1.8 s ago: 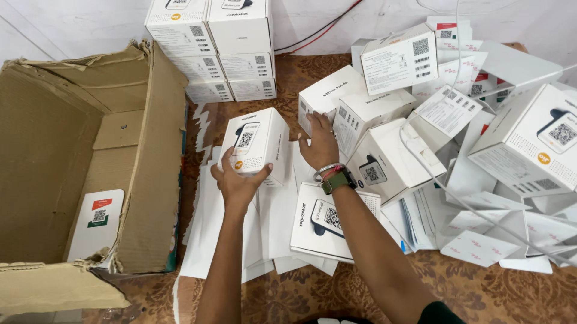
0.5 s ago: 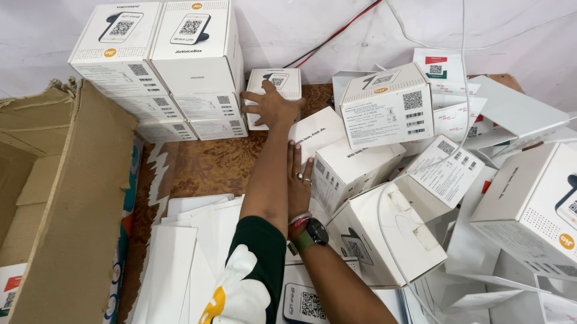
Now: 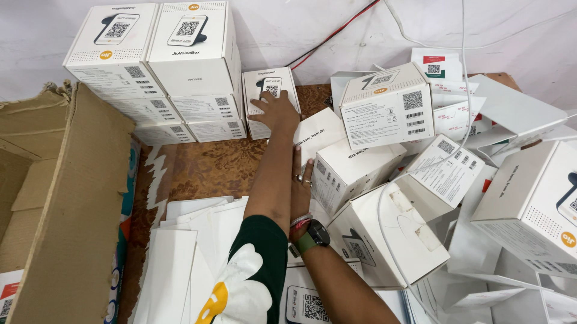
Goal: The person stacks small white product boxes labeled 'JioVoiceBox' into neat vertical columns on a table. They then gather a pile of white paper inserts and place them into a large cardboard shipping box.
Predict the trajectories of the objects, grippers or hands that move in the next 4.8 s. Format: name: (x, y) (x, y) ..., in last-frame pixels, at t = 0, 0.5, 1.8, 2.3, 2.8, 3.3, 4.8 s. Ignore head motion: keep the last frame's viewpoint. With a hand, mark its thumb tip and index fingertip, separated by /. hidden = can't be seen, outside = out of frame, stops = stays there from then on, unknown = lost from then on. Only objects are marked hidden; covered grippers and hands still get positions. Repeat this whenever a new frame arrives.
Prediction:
white JioVoiceBox box with orange logo: (270, 101) (267, 99) (265, 126) stops
white JioVoiceBox box with orange logo: (317, 299) (317, 299) (317, 299) (322, 299) (244, 226) (247, 231) (268, 106)
left hand: (298, 116)/(282, 95) (294, 114)/(284, 96) (302, 203)/(292, 180) outside/(323, 268) (276, 267)/(228, 224) (283, 277)/(216, 241) (313, 142)/(250, 112)
right hand: (266, 183)/(278, 152) (265, 182)/(278, 151) (303, 201)/(295, 187) (310, 228)/(297, 216) (275, 217)/(286, 195) (283, 218)/(287, 192) (305, 171)/(311, 135)

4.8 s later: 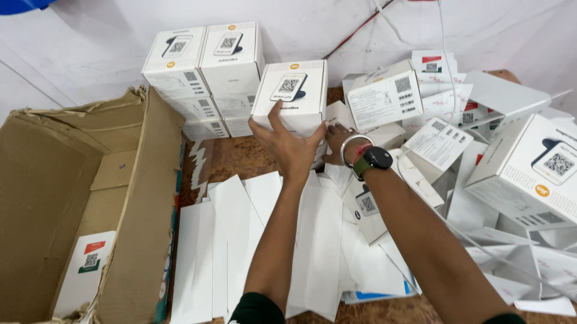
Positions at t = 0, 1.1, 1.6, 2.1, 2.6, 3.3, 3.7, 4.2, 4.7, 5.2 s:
white JioVoiceBox box with orange logo: (290, 97) (286, 78) (288, 76) (288, 74) (292, 95) stops
white JioVoiceBox box with orange logo: (384, 95) (384, 95) (384, 95) (384, 95) (381, 95) (367, 82) (318, 53) (290, 51) (286, 49) (285, 51)
left hand: (326, 126)/(277, 103) (312, 98)/(286, 86) (308, 99)/(293, 83) (305, 96)/(295, 83) (388, 130)/(392, 64) (377, 96)/(339, 75) (321, 95)/(311, 40) (281, 80)/(296, 46) (280, 78)/(287, 43) (305, 110)/(294, 75)
right hand: (322, 159)/(327, 128) (316, 156)/(322, 133) (316, 155)/(323, 134) (318, 153)/(322, 134) (317, 153)/(320, 136) (322, 150)/(323, 143) (318, 151)/(320, 135) (317, 152)/(321, 131) (316, 154)/(319, 135) (323, 153)/(318, 136)

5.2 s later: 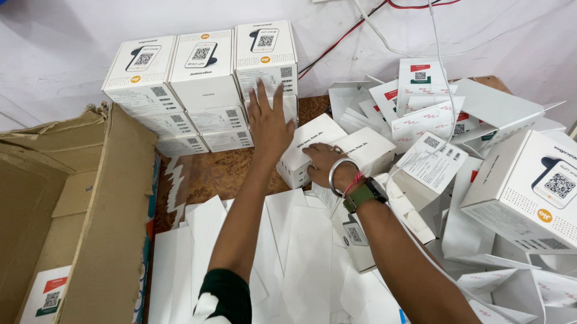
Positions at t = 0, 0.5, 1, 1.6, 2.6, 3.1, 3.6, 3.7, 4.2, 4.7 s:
white JioVoiceBox box with orange logo: (308, 147) (309, 152) (254, 171) (243, 256) (241, 257) (104, 173) (95, 51) (101, 45) (117, 41) (121, 47)
left hand: (292, 123)/(279, 86) (311, 172)/(300, 142) (266, 173)/(234, 156) (287, 271)/(272, 248) (278, 262)/(236, 223) (200, 178)/(125, 154) (159, 78)/(90, 59) (160, 71)/(95, 50) (175, 72)/(102, 41) (182, 81)/(131, 69)
right hand: (311, 170)/(306, 151) (319, 165)/(310, 150) (309, 157)/(313, 135) (270, 218)/(271, 193) (275, 226)/(270, 205) (250, 154)/(246, 122) (225, 119)/(213, 75) (226, 124)/(214, 78) (226, 128)/(215, 80) (232, 129)/(218, 88)

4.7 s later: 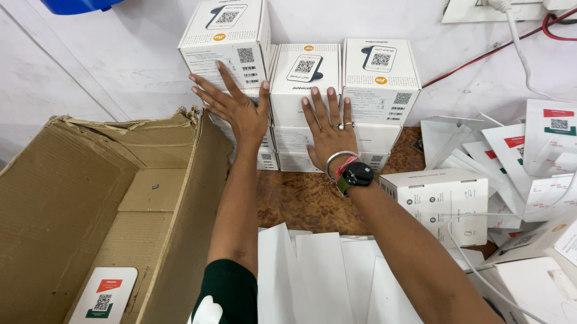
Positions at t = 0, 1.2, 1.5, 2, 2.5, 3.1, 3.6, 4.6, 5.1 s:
white JioVoiceBox box with orange logo: (227, 40) (223, 64) stops
white JioVoiceBox box with orange logo: (438, 206) (438, 206) (438, 206) (438, 206) (438, 206) (424, 214) (419, 209) (362, 277) (357, 272)
left hand: (268, 84)/(220, 66) (279, 150)/(256, 133) (280, 153)/(256, 136) (281, 154)/(258, 137) (281, 162)/(259, 141) (413, 212)/(368, 179) (420, 240)/(379, 189) outside/(341, 283) (388, 320)/(339, 277)
right hand: (310, 145)/(307, 97) (311, 174)/(310, 150) (309, 172)/(312, 143) (431, 81)/(432, 71) (418, 91)/(408, 94) (440, 198)/(446, 180) (452, 228)/(432, 192) (415, 260)/(380, 235) (406, 254)/(376, 233)

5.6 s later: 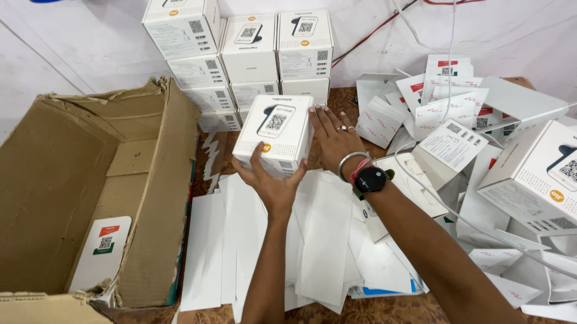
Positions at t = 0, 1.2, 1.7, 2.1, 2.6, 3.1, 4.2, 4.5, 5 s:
white JioVoiceBox box with orange logo: (275, 133) (241, 13) (241, 12) (243, 10) stops
white JioVoiceBox box with blue logo: (399, 194) (399, 194) (399, 194) (399, 194) (399, 194) (409, 190) (343, 204) (335, 194) (319, 184)
left hand: (304, 162)/(259, 143) (258, 41)/(241, 9) (232, 41)/(235, 5) (233, 41)/(238, 1) (356, 159)/(355, 150) (426, 227)/(396, 172) (338, 228)/(313, 176) (318, 192)/(296, 179) (308, 223)/(289, 196)
right hand: (322, 153)/(314, 110) (282, 85)/(285, 45) (281, 90)/(276, 45) (286, 92)/(280, 48) (353, 140)/(357, 113) (383, 156)/(396, 147) (356, 182)/(370, 155) (358, 154)/(363, 155) (363, 173)/(360, 176)

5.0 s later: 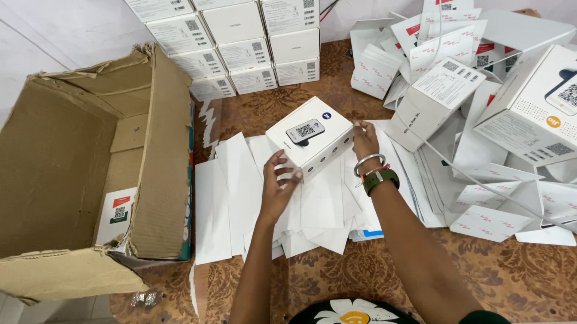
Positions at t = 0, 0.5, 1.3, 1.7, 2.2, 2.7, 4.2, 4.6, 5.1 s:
white JioVoiceBox box with blue logo: (310, 137) (309, 135) outside outside outside outside hidden hidden hidden
left hand: (300, 172)/(281, 150) (310, 177)/(286, 133) outside outside outside outside (342, 175)/(341, 154) stops
right hand: (355, 122)/(352, 126) (354, 123)/(349, 126) outside outside (301, 4)/outside (304, 4)/outside (338, 168)/(335, 150) stops

